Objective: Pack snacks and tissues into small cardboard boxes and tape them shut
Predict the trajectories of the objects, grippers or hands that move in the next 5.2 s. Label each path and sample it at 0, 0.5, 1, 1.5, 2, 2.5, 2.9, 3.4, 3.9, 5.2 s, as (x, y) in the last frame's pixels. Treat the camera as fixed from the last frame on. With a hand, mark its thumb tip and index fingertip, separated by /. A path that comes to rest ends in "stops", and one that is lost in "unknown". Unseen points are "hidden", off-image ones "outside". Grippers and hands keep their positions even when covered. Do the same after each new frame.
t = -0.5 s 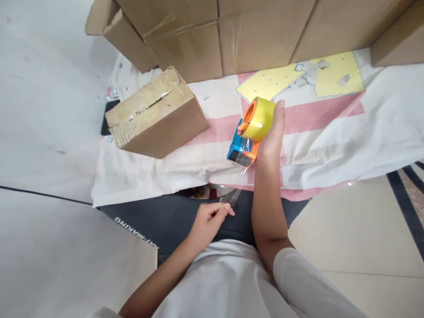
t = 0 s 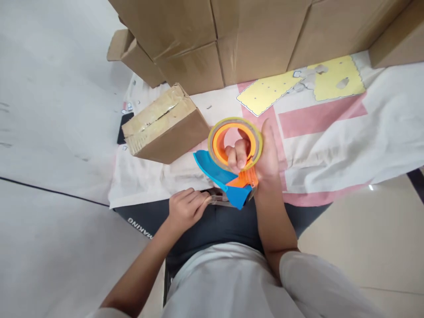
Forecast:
small taped cardboard box: (166, 125) (166, 125) (166, 125) (166, 125) (166, 125) (166, 125) (159, 122) (154, 131) stops
orange and blue tape dispenser with yellow roll: (232, 159) (286, 125) stops
strip of clear tape: (220, 199) (157, 187) (163, 180) (175, 168) (176, 168) (56, 135) (128, 117) (137, 117) stops
left hand: (203, 197)/(203, 201) (147, 182)/(157, 194) (159, 177)/(176, 186) (184, 172)/(192, 180) (205, 172)/(209, 181) (89, 159)/(91, 151) (158, 146)/(155, 134) (165, 153)/(167, 139) (167, 151)/(168, 138) (168, 150)/(169, 137)
right hand: (277, 124)/(241, 140) (305, 109)/(302, 109) (183, 177)/(163, 159) (188, 163)/(176, 152) (185, 160)/(179, 163) (125, 101)/(135, 107) (159, 110)/(161, 84) (189, 104)/(201, 95) (300, 80)/(303, 75) (287, 58)/(299, 58)

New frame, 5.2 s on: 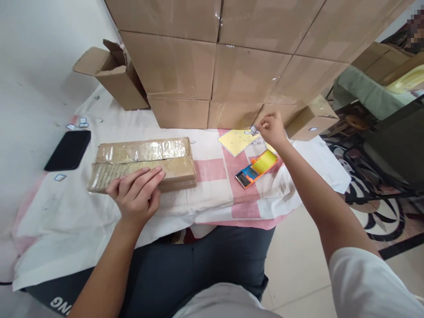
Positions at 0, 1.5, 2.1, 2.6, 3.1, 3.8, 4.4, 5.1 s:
small taped cardboard box: (144, 164) (155, 158) (155, 158) (155, 158) (152, 167) (158, 172) (361, 179) (336, 136)
small blue-edged white label: (254, 131) (206, 141) (196, 162) (204, 160) (198, 166) (194, 183) hidden hidden
left hand: (155, 186)/(165, 174) (207, 137)/(195, 138) (191, 160)/(178, 152) (180, 160)/(180, 149) (127, 151)/(113, 149) (120, 152)/(112, 150) (391, 140)/(386, 133) (312, 220)/(316, 223)
right hand: (254, 125)/(260, 127) (248, 130)/(246, 129) (203, 151)/(203, 158) (210, 159)/(207, 163) (199, 167)/(197, 168) (192, 185)/(184, 159) (350, 221)/(365, 205) (335, 163)/(341, 165)

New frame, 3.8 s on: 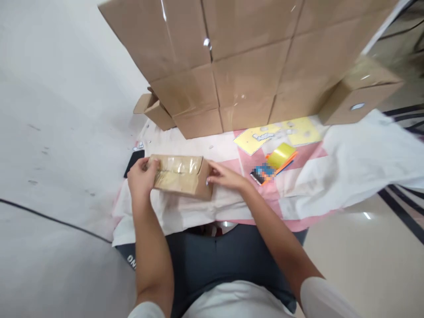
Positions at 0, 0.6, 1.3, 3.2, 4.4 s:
small taped cardboard box: (182, 175) outside (371, 112) stops
small brown cardboard box: hidden hidden hidden (211, 165) (208, 174)
left hand: (155, 162)/(151, 161) outside (345, 221)/(355, 227) (188, 180)/(194, 165) (161, 183)/(169, 171)
right hand: (205, 183)/(198, 162) (419, 226)/outside (394, 147)/(403, 147) unknown

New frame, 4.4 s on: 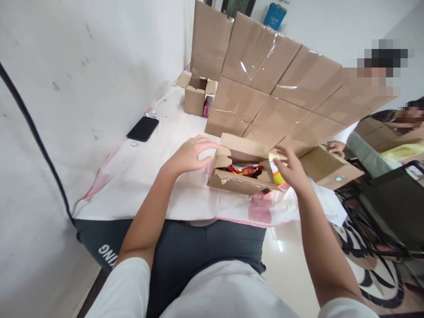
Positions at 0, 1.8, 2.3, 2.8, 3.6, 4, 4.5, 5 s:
orange and blue tape dispenser with yellow roll: (278, 179) (284, 199) (302, 212) (323, 229) (292, 186) stops
small brown cardboard box: (242, 170) (242, 170) (242, 170) (242, 170) (242, 170) (239, 162) (240, 161) (234, 163)
strip of clear tape: hidden hidden (307, 248) (262, 222) (307, 219) (249, 153) (261, 154) (261, 154)
left hand: (213, 159)/(221, 152) (267, 199)/(265, 197) (283, 233)/(268, 240) (228, 202)/(221, 206) (221, 186)/(205, 165) (241, 173)/(243, 164) (240, 169)/(243, 161) (233, 171)/(238, 163)
right hand: (268, 160)/(268, 151) (300, 193)/(286, 187) unknown

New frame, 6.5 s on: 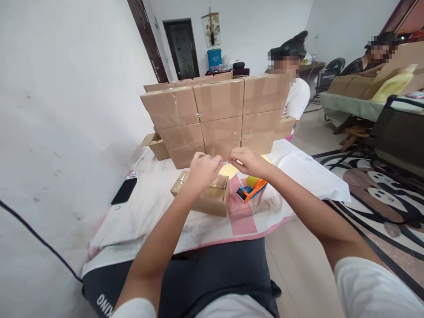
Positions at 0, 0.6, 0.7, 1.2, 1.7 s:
small white label: (225, 162) (264, 142) (261, 151) (252, 163) (265, 152)
left hand: (220, 164)/(218, 159) (219, 163)/(217, 167) (219, 162)/(218, 166) (237, 160)/(235, 156) (236, 172)/(234, 170)
right hand: (230, 160)/(230, 163) (263, 145)/(260, 149) (266, 147)/(264, 152) (258, 164)/(255, 168) (269, 153)/(266, 156)

